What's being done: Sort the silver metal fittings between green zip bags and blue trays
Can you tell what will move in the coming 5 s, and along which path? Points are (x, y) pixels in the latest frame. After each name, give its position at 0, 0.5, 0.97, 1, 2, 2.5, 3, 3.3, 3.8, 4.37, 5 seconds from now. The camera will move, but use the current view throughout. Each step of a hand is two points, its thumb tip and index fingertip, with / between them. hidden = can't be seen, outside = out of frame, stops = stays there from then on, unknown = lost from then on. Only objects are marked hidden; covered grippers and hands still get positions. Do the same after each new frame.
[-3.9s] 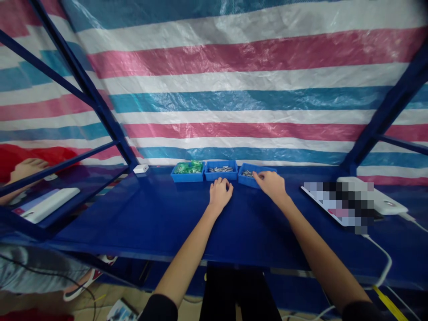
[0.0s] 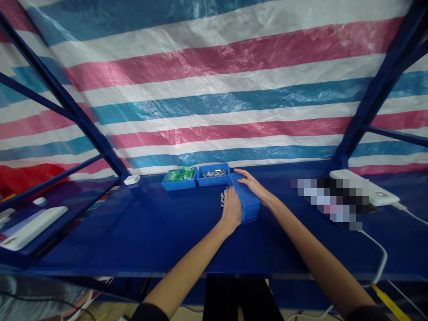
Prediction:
blue plastic tray: (245, 198) (240, 198) (239, 199) (240, 199) (253, 183) (244, 172) (260, 173) (259, 174) (250, 173) stops
right hand: (239, 180)/(234, 170) (232, 176)/(225, 177) (233, 184)/(224, 175) (235, 183)/(225, 174) (262, 178)/(256, 168) (257, 176)/(248, 168) (273, 167)/(283, 160) (257, 172)/(259, 167) (257, 177)/(250, 176) (254, 178)/(248, 177) (256, 177)/(250, 173)

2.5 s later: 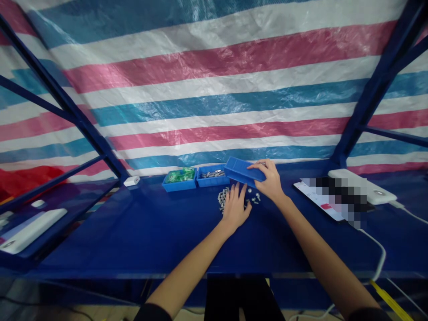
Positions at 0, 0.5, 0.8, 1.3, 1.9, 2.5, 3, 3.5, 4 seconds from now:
blue plastic tray: (245, 172) (259, 173) (259, 174) (250, 173) stops
blue plastic tray: (213, 176) (213, 176) (213, 176) (213, 174) (213, 178) (213, 179) (212, 177) (225, 179) (226, 184)
bunch of long silver fittings: (213, 174) (213, 174) (213, 174) (213, 173) (214, 177) (214, 177) (213, 175) (226, 177) (226, 185)
left hand: (249, 202)/(247, 184) (263, 215)/(270, 205) (253, 201)/(255, 194) (219, 185)/(221, 175) (219, 185)/(221, 180) (219, 184)/(221, 181) (218, 183)/(220, 180) (230, 189)/(232, 186) (225, 195)/(225, 179)
right hand: (257, 176)/(248, 168) (272, 167)/(282, 160) (257, 172)/(259, 167) (257, 177)/(250, 176) (254, 178)/(248, 177) (256, 177)/(250, 174) (248, 179)/(250, 170) (237, 177)/(247, 171) (233, 184)/(241, 174)

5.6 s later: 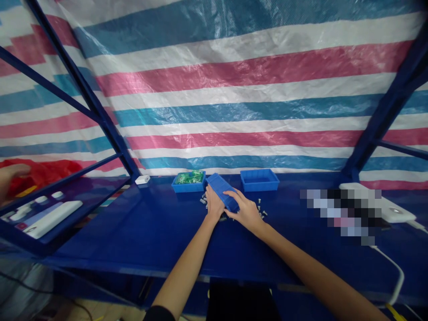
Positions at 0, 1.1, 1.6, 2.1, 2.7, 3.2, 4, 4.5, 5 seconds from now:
blue plastic tray: (223, 193) (236, 179) (221, 173) (224, 178) (223, 181) stops
blue plastic tray: (189, 183) (189, 183) (189, 183) (189, 183) (189, 183) (178, 187) (211, 213) (201, 211) (203, 206)
bunch of long silver fittings: (209, 204) (225, 206) stops
bunch of green zip bags: (190, 177) (190, 177) (190, 177) (190, 177) (190, 177) (179, 181) (209, 209) (192, 236) (201, 239)
left hand: (224, 190)/(221, 184) (234, 192)/(238, 190) (222, 178)/(223, 177) (225, 184)/(227, 182) (214, 176)/(210, 175) (191, 185)/(190, 185) (221, 233)/(220, 230) (187, 212)/(177, 207) (198, 212)/(194, 205)
right hand: (228, 209)/(224, 193) (252, 178)/(259, 167) (253, 184)/(251, 182) (259, 184)/(257, 180) (259, 184)/(257, 176) (258, 187)/(256, 178) (223, 201)/(221, 199) (208, 228)/(207, 206) (210, 227)/(207, 208)

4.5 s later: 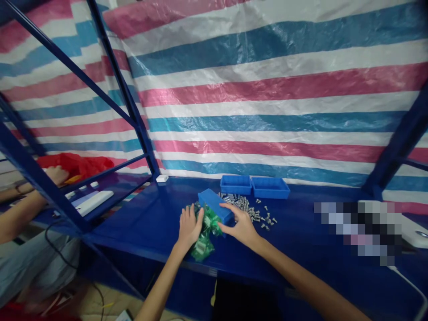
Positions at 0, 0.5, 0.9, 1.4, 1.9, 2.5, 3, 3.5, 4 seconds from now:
blue plastic tray: (216, 207) (218, 203) (215, 205) (237, 177) (215, 187) (207, 182) stops
bunch of green zip bags: (206, 229) (213, 234) (214, 239) (217, 221) (213, 222) (213, 222) (216, 220) (216, 213) (212, 217)
left hand: (202, 209)/(193, 204) (212, 209)/(207, 204) (208, 211)/(205, 204) (205, 208)/(202, 197) (212, 197)/(213, 197) (204, 187)/(208, 180) (218, 247)/(213, 215) (215, 229)/(210, 208) (206, 225)/(208, 214)
right hand: (221, 223)/(221, 204) (223, 223)/(221, 206) (225, 227)/(218, 214) (242, 191)/(249, 178) (235, 188)/(237, 178) (235, 200)/(236, 196) (228, 210)/(227, 203) (226, 188)/(225, 187) (212, 189)/(207, 188)

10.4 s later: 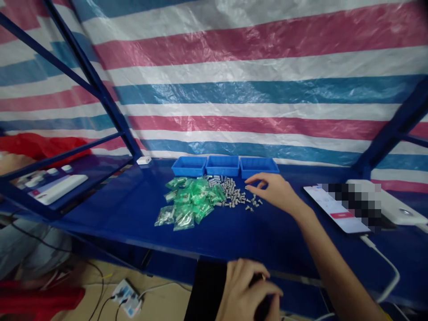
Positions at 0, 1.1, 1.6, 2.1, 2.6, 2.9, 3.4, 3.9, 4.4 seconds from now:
left hand: (268, 275)/(278, 278) (206, 167)/(203, 160) (220, 174)/(224, 167) (213, 170)/(217, 163) (210, 168)/(214, 168) (210, 168)/(214, 168) (211, 170)/(213, 168) (207, 164)/(205, 160) (221, 175)/(225, 169)
right hand: (250, 187)/(248, 185) (250, 170)/(246, 168) (250, 171)/(244, 170) (248, 174)/(243, 169) (255, 173)/(250, 169) (258, 175)/(255, 169) (257, 178)/(252, 171) (258, 177)/(255, 170) (258, 174)/(253, 171)

